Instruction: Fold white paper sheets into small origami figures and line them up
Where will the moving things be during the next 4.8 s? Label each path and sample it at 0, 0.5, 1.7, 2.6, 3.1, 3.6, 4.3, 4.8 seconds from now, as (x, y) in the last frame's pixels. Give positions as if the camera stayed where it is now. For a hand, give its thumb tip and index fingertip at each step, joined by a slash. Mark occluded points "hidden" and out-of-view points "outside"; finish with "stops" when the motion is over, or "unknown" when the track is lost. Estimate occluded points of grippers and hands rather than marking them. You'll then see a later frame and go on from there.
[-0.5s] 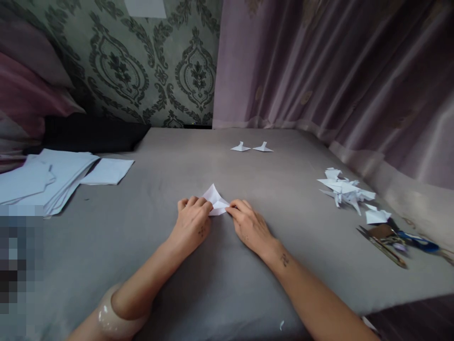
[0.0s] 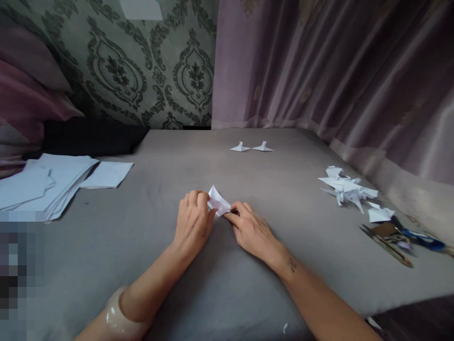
left hand: (213, 207)/(211, 200) (220, 214)/(224, 217) (219, 219)/(236, 208) (208, 207)/(213, 207) (216, 216)/(219, 219) (216, 216)/(218, 220) (220, 211)/(218, 201) (213, 208)/(220, 206)
right hand: (237, 221)/(221, 216) (245, 212)/(232, 213) (248, 207)/(240, 209) (244, 201)/(241, 195) (231, 219)/(227, 216) (234, 213)/(231, 214) (235, 215)/(225, 216) (236, 219)/(225, 216)

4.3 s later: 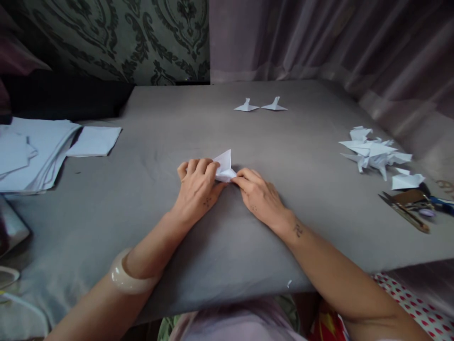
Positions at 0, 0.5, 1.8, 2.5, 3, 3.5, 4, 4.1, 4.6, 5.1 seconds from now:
left hand: (224, 179)/(222, 168) (216, 176)/(224, 174) (218, 176)/(222, 169) (223, 186)/(231, 186) (224, 189)/(238, 184) (224, 188)/(244, 184) (201, 177)/(211, 175) (203, 177)/(213, 172) (216, 178)/(221, 177) (212, 170)/(212, 171)
right hand: (241, 183)/(230, 184) (242, 187)/(229, 184) (244, 189)/(227, 185) (254, 187)/(238, 192) (264, 179)/(251, 181) (262, 178)/(249, 179) (253, 174)/(242, 168) (252, 174)/(240, 167) (250, 178)/(232, 170) (255, 166)/(245, 163)

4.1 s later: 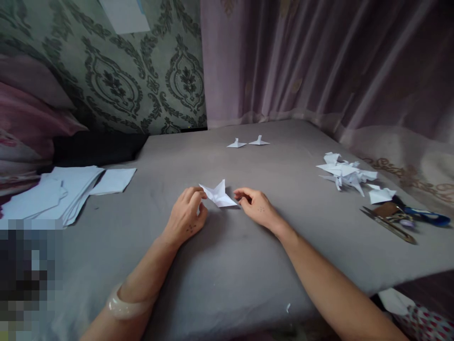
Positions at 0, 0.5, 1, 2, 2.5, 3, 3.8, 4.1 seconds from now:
white folded origami paper: (219, 196) (223, 197) (214, 193) (223, 201) (227, 202) (226, 196) (218, 176) (217, 176)
left hand: (202, 204)/(209, 199) (212, 204)/(216, 203) (208, 197)/(208, 198) (213, 196)/(211, 200) (223, 205)/(221, 197) (221, 203)/(222, 199) (210, 182)/(212, 177) (209, 183)/(211, 178)
right hand: (243, 199)/(232, 194) (242, 202)/(226, 197) (241, 191)/(234, 190) (234, 195)/(232, 198) (237, 194)/(236, 196) (235, 194)/(236, 197) (225, 177)/(227, 181) (219, 184)/(221, 181)

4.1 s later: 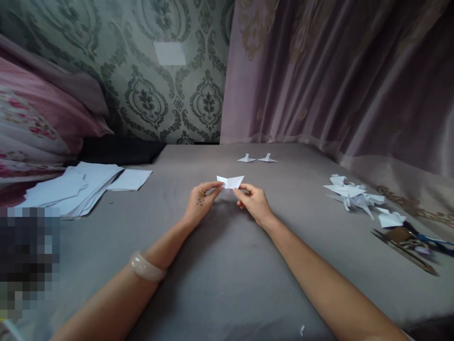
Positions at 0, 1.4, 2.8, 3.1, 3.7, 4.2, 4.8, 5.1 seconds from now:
white folded origami paper: (231, 182) (227, 191) (229, 193) (229, 192) (229, 189) stops
left hand: (223, 188)/(224, 184) (225, 192)/(226, 191) (224, 191)/(224, 190) (224, 191)/(224, 190) (224, 192)/(226, 190) stops

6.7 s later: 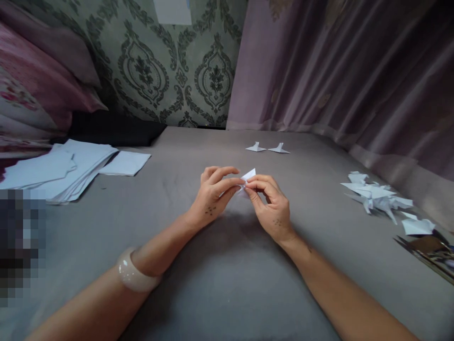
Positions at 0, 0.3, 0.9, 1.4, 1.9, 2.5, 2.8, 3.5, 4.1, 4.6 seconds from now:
white folded origami paper: (246, 180) (245, 179) (244, 184) (244, 185) (246, 180) (244, 181) (246, 182) (247, 181) (245, 187) (242, 190)
left hand: (238, 186)/(245, 183) (240, 189)/(244, 189) (243, 193)/(244, 191) (240, 186)/(235, 183) (240, 185)/(239, 185) (237, 187)/(235, 188) (238, 189)/(239, 189) (243, 191)/(239, 184) (241, 187)/(237, 184) (245, 189)/(242, 186)
right hand: (250, 188)/(246, 188) (248, 190)/(244, 187) (247, 190)/(246, 188) (249, 190)/(249, 185) (250, 191)/(245, 190) (249, 198)/(239, 193) (248, 193)/(244, 188) (250, 191)/(245, 191) (250, 187)/(247, 186) (248, 186)/(246, 188)

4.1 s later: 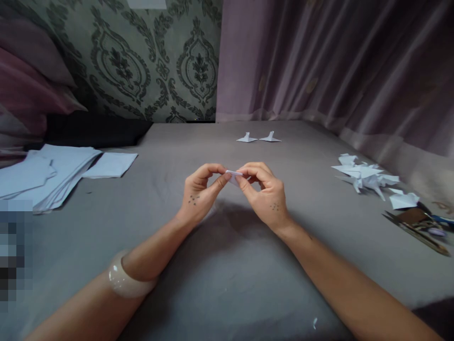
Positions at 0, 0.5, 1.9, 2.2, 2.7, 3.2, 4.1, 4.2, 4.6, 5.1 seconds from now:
white folded origami paper: (234, 176) (232, 180) (236, 175) (236, 174) (238, 172) (240, 172) (239, 175) (239, 176) (238, 190) (239, 189)
left hand: (230, 177)/(226, 174) (235, 178)/(232, 176) (236, 179)/(236, 173) (234, 177)/(237, 175) (236, 178)/(234, 173) (239, 179)/(240, 176) (239, 177)/(233, 174) (238, 178)/(232, 173) (244, 183)/(240, 185) (241, 185)/(242, 192)
right hand: (239, 176)/(236, 175) (238, 176)/(236, 178) (239, 178)/(232, 180) (241, 180)/(238, 179) (246, 179)/(243, 177) (247, 178)/(245, 177) (243, 178)/(244, 173) (241, 178)/(244, 169) (243, 173)/(245, 169) (238, 177)/(235, 186)

